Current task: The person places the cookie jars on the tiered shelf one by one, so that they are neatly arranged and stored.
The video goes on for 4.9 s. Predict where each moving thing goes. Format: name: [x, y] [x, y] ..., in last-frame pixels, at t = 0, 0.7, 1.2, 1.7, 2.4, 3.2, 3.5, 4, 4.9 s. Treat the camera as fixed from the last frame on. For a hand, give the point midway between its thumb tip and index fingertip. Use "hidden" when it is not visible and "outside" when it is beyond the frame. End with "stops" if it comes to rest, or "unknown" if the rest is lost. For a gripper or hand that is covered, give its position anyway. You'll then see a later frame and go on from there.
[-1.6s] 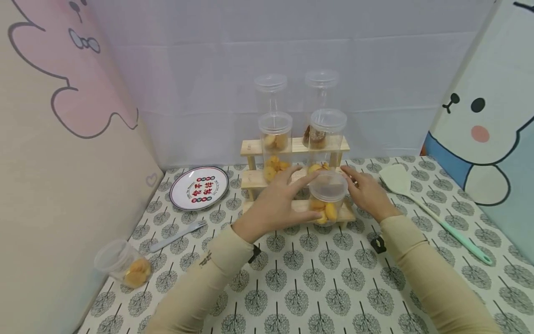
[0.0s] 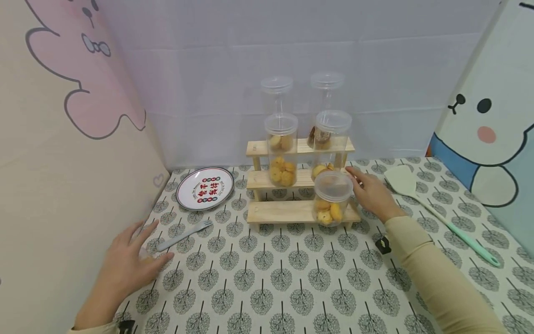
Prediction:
clear lidded jar of golden cookies: [135, 263] [135, 263] [134, 263] [135, 264] [152, 239] [224, 200] [247, 200] [273, 198] [282, 196]
left hand: [164, 237] [137, 249] [134, 251] [135, 250] [152, 227] [227, 194] [250, 190] [279, 191] [289, 189]

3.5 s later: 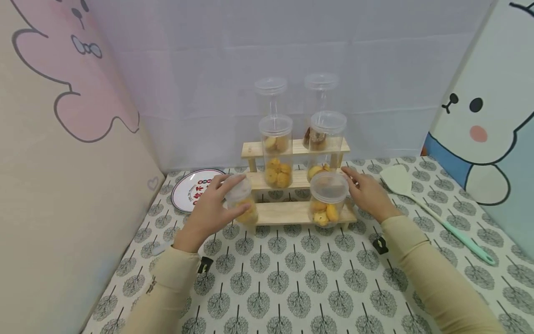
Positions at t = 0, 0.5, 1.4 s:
clear lidded jar of golden cookies: [242, 202] [268, 200] [277, 199]
left hand: [246, 192] [275, 192] [285, 191]

